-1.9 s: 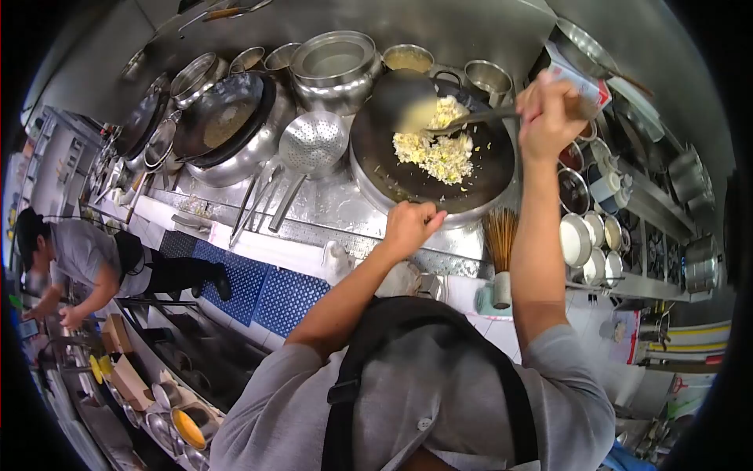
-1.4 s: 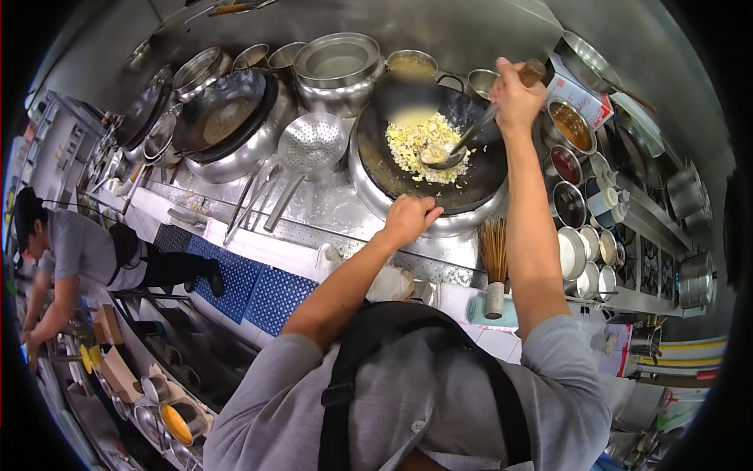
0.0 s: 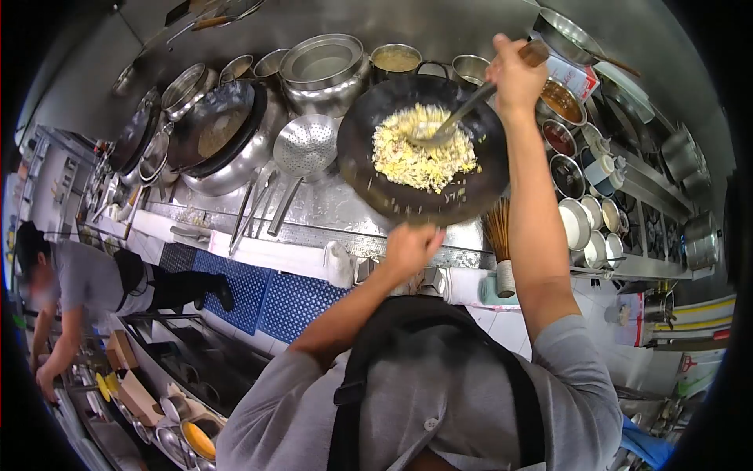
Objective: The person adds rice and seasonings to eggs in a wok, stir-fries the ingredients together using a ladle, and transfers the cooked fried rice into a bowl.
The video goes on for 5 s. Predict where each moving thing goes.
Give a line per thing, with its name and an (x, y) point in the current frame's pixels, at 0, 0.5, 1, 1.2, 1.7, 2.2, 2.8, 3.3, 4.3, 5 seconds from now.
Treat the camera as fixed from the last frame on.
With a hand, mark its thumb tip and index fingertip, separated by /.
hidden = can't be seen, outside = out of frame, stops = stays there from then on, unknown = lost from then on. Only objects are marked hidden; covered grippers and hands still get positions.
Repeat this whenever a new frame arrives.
black wok with fried rice: (424, 150) (420, 164) (424, 140) (427, 136) (427, 138) (427, 138) (427, 138) (427, 138) (426, 134) (419, 167)
metal ladle with wooden handle: (471, 104) (480, 104) (506, 117) (491, 166) (495, 195) (490, 191) (410, 187) (443, 177) (485, 146) (483, 110)
squeeze bottle of dark sauce: (614, 178) (614, 178) (614, 178) (614, 178) (616, 182) (640, 164) (498, 157) (611, 169) (613, 180) (613, 180)
left hand: (444, 233)/(428, 243) (440, 244)/(422, 255) (441, 205)/(426, 214) (442, 194)/(431, 199) (492, 220)/(494, 224) (506, 211)/(505, 215) (442, 226)/(435, 215) (455, 199)/(461, 193) (443, 186)/(430, 192) (439, 257)/(421, 268)
right hand: (497, 39)/(507, 61) (508, 46)/(511, 69) (586, 106)/(578, 104) (566, 214)/(552, 199) (604, 187)/(621, 187) (633, 160)/(643, 158) (497, 174)/(502, 150) (608, 160)/(623, 152) (481, 140)/(487, 157) (519, 57)/(522, 83)

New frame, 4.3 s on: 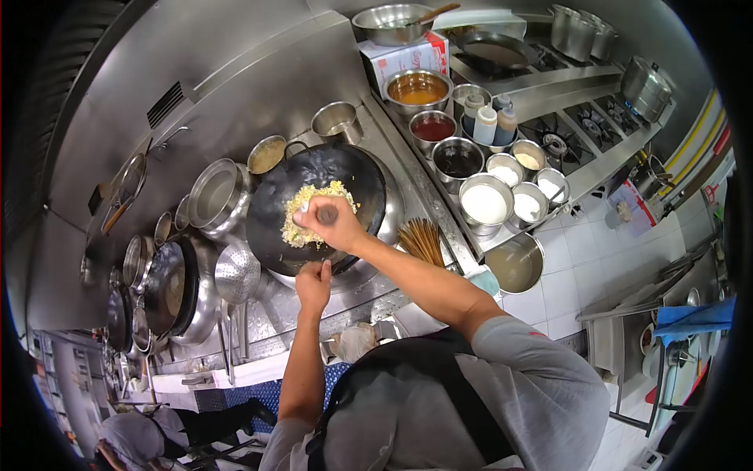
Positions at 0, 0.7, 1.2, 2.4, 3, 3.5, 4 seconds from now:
black wok with fried rice: (315, 210) (317, 246) (311, 239) (313, 215) (309, 216) (309, 213) (310, 219)
metal ladle with wooden handle: (320, 217) (286, 200) (284, 216) (280, 195) (277, 198) (282, 208) (280, 224)
left hand: (327, 260)/(323, 270) (344, 326)/(337, 340) (331, 311)/(326, 326) (324, 266)/(320, 278) (326, 267)/(321, 278) (327, 267)/(321, 276) (331, 285)/(326, 301)
right hand: (303, 222)/(319, 230) (263, 145)/(280, 164) (257, 170)/(279, 192) (247, 161)/(261, 172) (240, 153)/(255, 163) (254, 160)/(267, 170) (244, 169)/(261, 182)

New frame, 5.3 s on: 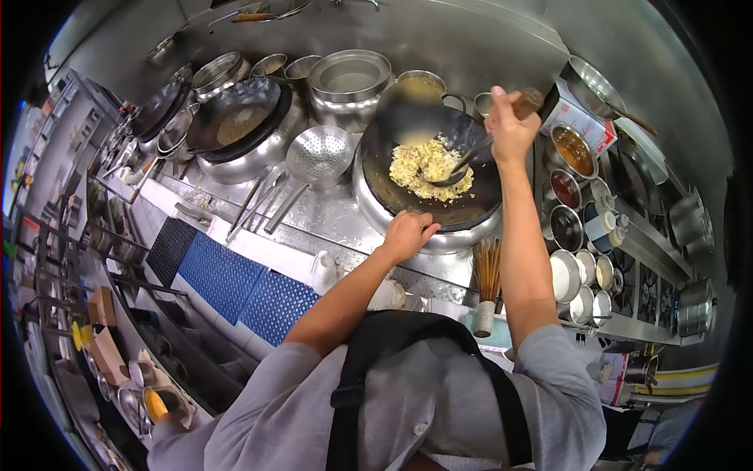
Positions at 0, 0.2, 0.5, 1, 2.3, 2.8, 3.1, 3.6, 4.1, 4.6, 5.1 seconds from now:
black wok with fried rice: (431, 168) (431, 168) (427, 166) (423, 165) (414, 192) (426, 167) (426, 164) (425, 164) (427, 164) (425, 175) (423, 181)
metal ladle with wooden handle: (475, 152) (468, 146) (463, 137) (454, 130) (478, 151) (467, 146) (452, 149) (451, 129) (458, 157) (458, 177) (463, 157)
left hand: (439, 225)/(425, 228) (437, 230)/(425, 232) (436, 230)/(425, 229) (434, 228)/(423, 227) (415, 276)/(393, 282) (430, 229)/(416, 235) (434, 223)/(421, 226) (434, 224)/(422, 228) (435, 225)/(421, 228) (432, 243)/(412, 252) (428, 258)/(410, 265)
right hand: (493, 92)/(498, 114) (490, 97)/(495, 116) (487, 89)/(491, 107) (487, 87)/(489, 105) (532, 101)/(529, 129) (504, 100)/(504, 124) (487, 95)/(489, 115) (477, 79)/(479, 97) (492, 98)/(495, 116) (509, 105)/(513, 132) (511, 104)/(512, 132)

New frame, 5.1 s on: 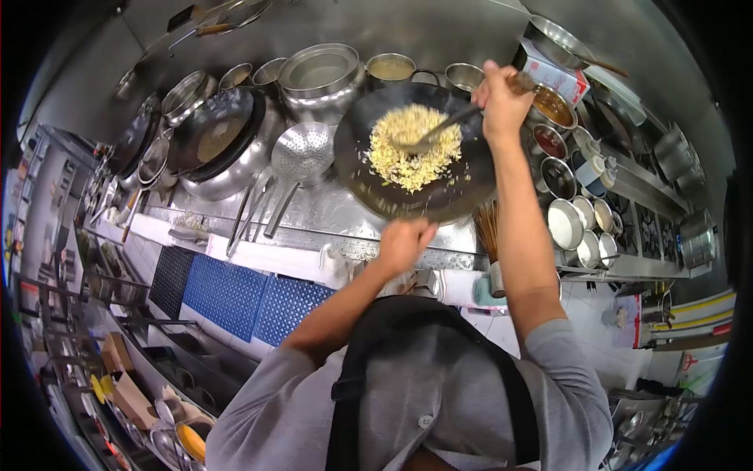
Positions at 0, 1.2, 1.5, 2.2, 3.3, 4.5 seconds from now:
black wok with fried rice: (415, 153) (418, 142) (420, 169) (450, 151) (442, 142) (443, 143)
metal ladle with wooden handle: (454, 119) (471, 204) (507, 192) (483, 188) (472, 214) (462, 230)
left hand: (435, 226)/(419, 237) (433, 201)/(422, 203) (439, 225)/(422, 237) (437, 221)/(419, 231) (428, 193)/(416, 200) (429, 193)/(417, 199)
right hand: (489, 63)/(496, 87) (524, 248)/(518, 231) (568, 249)/(560, 222) (522, 237)/(518, 214) (504, 267)/(500, 238) (444, 388)/(431, 396)

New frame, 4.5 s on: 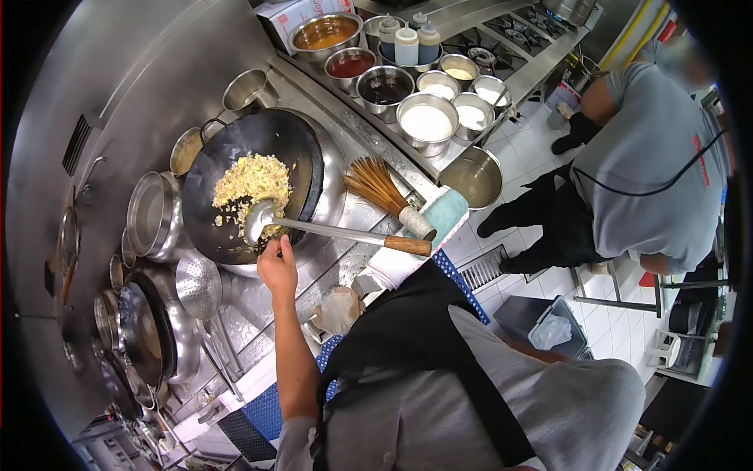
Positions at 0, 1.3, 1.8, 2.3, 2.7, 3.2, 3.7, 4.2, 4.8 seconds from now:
black wok with fried rice: (252, 187) (253, 186) (253, 187) (253, 186) (253, 187) (249, 188) (247, 197) (257, 213) (249, 191)
metal ladle with wooden handle: (335, 232) (335, 232) (335, 232) (335, 232) (337, 232) (324, 204) (313, 188) (297, 179) (288, 199)
left hand: (284, 237)/(283, 249) (284, 237)/(284, 251) (285, 237)/(285, 251) (284, 237)/(284, 251) (283, 237)/(284, 252) (285, 240)/(285, 256) (297, 254)/(296, 270) (312, 279)/(309, 296) (284, 240)/(281, 250)
right hand: (478, 328)/(474, 343) (468, 353)/(466, 358) (467, 355)/(468, 356) (467, 355)/(471, 352) (396, 238)/(400, 198) (356, 216)/(331, 202) (350, 197)/(331, 182) (334, 196)/(317, 178) (313, 222)/(305, 214)

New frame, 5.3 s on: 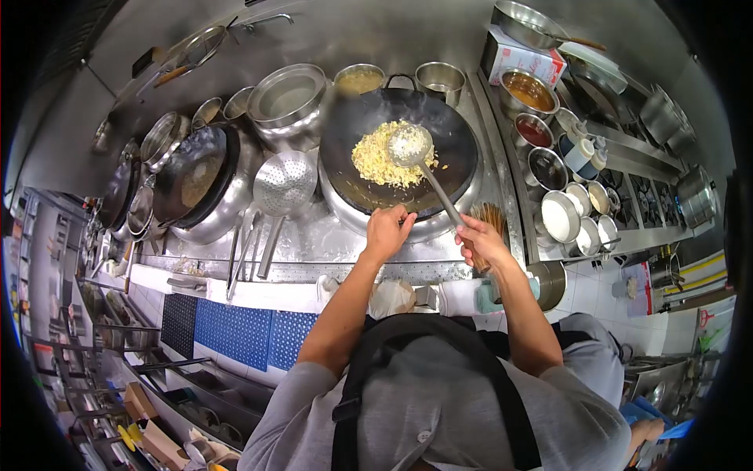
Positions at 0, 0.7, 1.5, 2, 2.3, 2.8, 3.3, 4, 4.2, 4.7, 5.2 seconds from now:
black wok with fried rice: (399, 154) (401, 153) (408, 186) (396, 169) (403, 154) (403, 154) (403, 154) (403, 173) (403, 164) (403, 155) (408, 179)
metal ladle with wooden handle: (439, 192) (423, 208) (473, 212) (467, 180) (433, 186) (443, 185) (429, 159) (490, 222) (466, 203) (445, 162) (454, 199)
small folded white cloth: (327, 290) (327, 290) (327, 290) (327, 290) (327, 290) (337, 293) (368, 250) (404, 238) (398, 242) (388, 217) (384, 271)
left hand: (415, 215)/(404, 220) (417, 217)/(406, 219) (421, 268)/(406, 280) (420, 244)/(407, 252) (396, 238)/(384, 222) (341, 299)/(325, 280) (354, 237)/(367, 234) (401, 230)/(407, 231) (397, 235)/(400, 233) (393, 207)/(393, 208) (392, 222)/(400, 226)
right hand: (456, 223)/(452, 209) (469, 259)/(460, 228) (533, 268)/(520, 238) (499, 253)/(497, 220) (452, 232)/(453, 211) (460, 230)/(462, 212) (454, 203)/(457, 183) (553, 280)/(543, 253) (518, 264)/(511, 240) (466, 211)/(465, 189) (509, 257)/(502, 243)

